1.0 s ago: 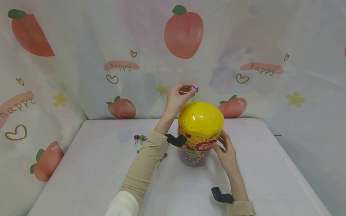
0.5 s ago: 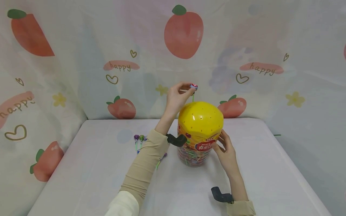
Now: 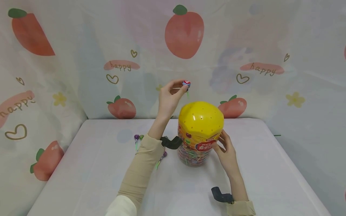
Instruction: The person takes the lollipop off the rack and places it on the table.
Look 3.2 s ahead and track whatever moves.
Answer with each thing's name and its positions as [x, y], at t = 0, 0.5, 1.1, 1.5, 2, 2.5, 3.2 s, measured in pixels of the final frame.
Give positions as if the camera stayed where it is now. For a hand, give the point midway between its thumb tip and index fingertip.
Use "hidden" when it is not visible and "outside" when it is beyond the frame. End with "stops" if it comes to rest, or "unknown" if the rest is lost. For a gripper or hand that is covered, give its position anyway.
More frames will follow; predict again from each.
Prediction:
wrapped lollipop with green stick: [187, 85] [168, 95] [150, 117] [142, 131] [135, 144] [133, 150] [134, 152]
left hand: [192, 84] [174, 94] [156, 116] [148, 129] [142, 141] [138, 147] [140, 149]

